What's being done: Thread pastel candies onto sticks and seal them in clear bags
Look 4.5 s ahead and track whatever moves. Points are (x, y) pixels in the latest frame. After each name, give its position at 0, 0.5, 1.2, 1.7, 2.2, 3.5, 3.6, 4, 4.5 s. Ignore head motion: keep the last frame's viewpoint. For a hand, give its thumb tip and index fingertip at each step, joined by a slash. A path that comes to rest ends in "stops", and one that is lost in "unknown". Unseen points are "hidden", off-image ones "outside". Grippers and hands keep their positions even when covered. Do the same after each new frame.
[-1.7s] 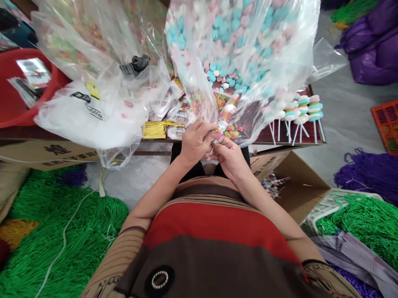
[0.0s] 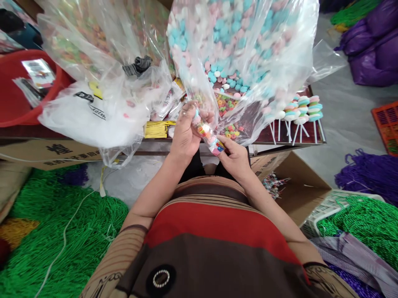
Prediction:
wrapped pastel candy skewer: (206, 133) (211, 135) (208, 141) (210, 142) (208, 143) (211, 136) (211, 136) (217, 114) (202, 110)
left hand: (192, 102)/(200, 103) (198, 106)/(206, 108) (199, 109)/(202, 110) (204, 111)/(206, 110) (202, 113)/(204, 115) (195, 103)/(210, 106) (194, 103)/(210, 105) (222, 119)/(223, 119) (208, 110)/(211, 114)
right hand: (213, 148)/(209, 137) (215, 146)/(211, 142) (215, 149)/(208, 144) (209, 149)/(212, 144) (206, 155)/(210, 146) (212, 148)/(214, 141) (213, 147)/(215, 142) (220, 130)/(218, 126) (218, 139)/(215, 135)

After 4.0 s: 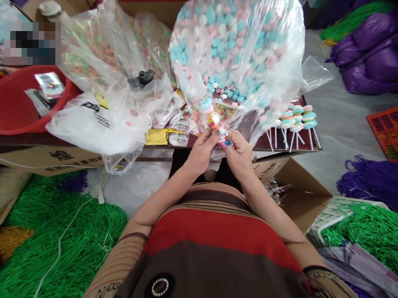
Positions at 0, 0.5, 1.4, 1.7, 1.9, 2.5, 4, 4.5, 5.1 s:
wrapped pastel candy skewer: (215, 123) (201, 119) (214, 118) (207, 119) (206, 120) (235, 135) (142, 119) (160, 119) (187, 118)
gold twist tie: hidden hidden hidden hidden hidden hidden (178, 131) (176, 128) (187, 132)
left hand: (220, 128)/(221, 128) (207, 119)/(210, 123) (205, 123)/(212, 131) (221, 119)/(217, 131) (219, 126)/(216, 136) (235, 154)/(226, 161) (147, 123)/(154, 132) unknown
right hand: (218, 138)/(216, 134) (217, 147)/(214, 143) (219, 147)/(216, 151) (214, 150)/(212, 154) (212, 151)/(213, 160) (226, 134)/(225, 129) (183, 126)/(184, 130) (182, 130)/(183, 134) (183, 131)/(191, 137)

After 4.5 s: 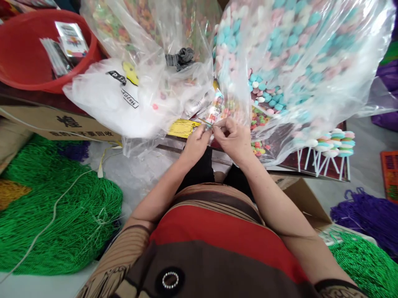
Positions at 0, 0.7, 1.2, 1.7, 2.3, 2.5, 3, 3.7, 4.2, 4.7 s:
wrapped pastel candy skewer: (196, 109) (228, 115) (238, 120) (237, 111) (243, 118) (229, 139) (234, 161) (296, 204) hidden hidden
gold twist tie: (207, 123) (222, 131) (227, 138) (226, 130) (235, 133) hidden hidden hidden hidden hidden
right hand: (214, 127)/(213, 131) (219, 129)/(222, 137) (226, 136)/(222, 138) (228, 129)/(227, 133) (248, 121)/(242, 128) (230, 136)/(227, 143) (239, 140)/(239, 146) (309, 208)/(309, 208) (319, 156)/(315, 151) (259, 156)/(251, 154)

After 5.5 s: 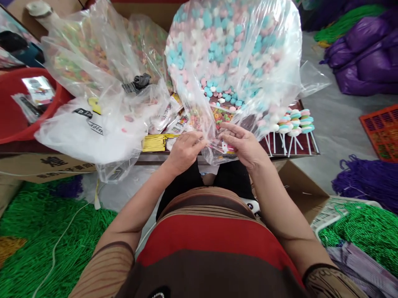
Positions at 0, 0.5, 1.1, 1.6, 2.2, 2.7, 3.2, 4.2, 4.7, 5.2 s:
clear printed candy bag: (218, 146) (220, 145) (216, 148) (215, 149) (223, 145) (218, 135) (214, 132) (215, 139) (213, 140) (212, 138)
pastel candy skewer: hidden hidden hidden hidden hidden (310, 120) (311, 114) (249, 146) stops
left hand: (204, 145)/(206, 144) (211, 146)/(210, 141) (213, 145)/(204, 152) (213, 141)/(204, 151) (218, 140)/(210, 150) (209, 128)/(204, 142) (208, 122)/(203, 142) (203, 130)/(199, 144) (204, 130)/(199, 143) (202, 127)/(199, 143)
right hand: (221, 132)/(218, 125) (228, 139)/(230, 127) (221, 143)/(223, 132) (224, 143)/(223, 142) (235, 140)/(227, 137) (292, 134)/(289, 137) (314, 130)/(303, 130) (275, 159)/(271, 156) (276, 159)/(271, 161) (273, 161)/(266, 162)

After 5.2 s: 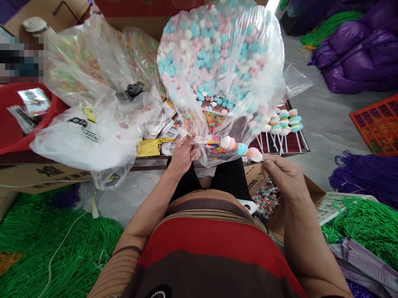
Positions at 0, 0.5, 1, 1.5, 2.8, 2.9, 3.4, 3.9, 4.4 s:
clear printed candy bag: (204, 141) (208, 143) (216, 146) (216, 146) (193, 137) (192, 137) (197, 145) (202, 144) (203, 138)
pastel candy skewer: (241, 149) (243, 152) (263, 124) (258, 115) (237, 136) (228, 145) (221, 153) (220, 149) (216, 143)
left hand: (193, 131)/(192, 147) (196, 136)/(193, 147) (199, 138)/(196, 149) (201, 141)/(198, 151) (178, 124)/(181, 145) (179, 125)/(181, 146) (187, 131)/(186, 146) (181, 127)/(194, 129) (200, 140)/(202, 137)
right hand: (263, 160)/(257, 162) (265, 163)/(259, 166) (254, 154)/(252, 153) (243, 145)/(242, 146) (243, 159)/(240, 164) (241, 162)/(238, 164) (244, 160)/(243, 158) (241, 159)/(240, 159) (235, 157)/(234, 156)

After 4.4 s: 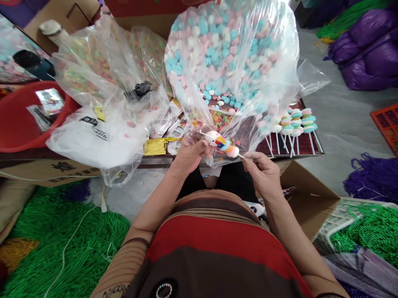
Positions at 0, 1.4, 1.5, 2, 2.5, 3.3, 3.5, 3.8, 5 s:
clear printed candy bag: (210, 138) (206, 135) (207, 135) (205, 140) (204, 137) (202, 143) (203, 145) (201, 141) (206, 132)
pastel candy skewer: (223, 143) (209, 138) (211, 138) (205, 141) (204, 136) (201, 141) (202, 143) (199, 138) (207, 132)
left hand: (208, 141)/(209, 137) (235, 152)/(227, 151) (221, 155)/(223, 143) (215, 130)/(213, 138) (213, 128)/(214, 145) (197, 119)/(201, 135) (201, 123)/(202, 142) (199, 116)/(201, 134) (212, 133)/(220, 146)
right hand: (243, 158)/(241, 157) (227, 161)/(221, 166) (228, 161)/(220, 163) (222, 168)/(213, 157) (212, 166)/(206, 164) (216, 164)/(209, 163) (213, 163)/(212, 174) (217, 165)/(209, 162) (222, 157)/(215, 148)

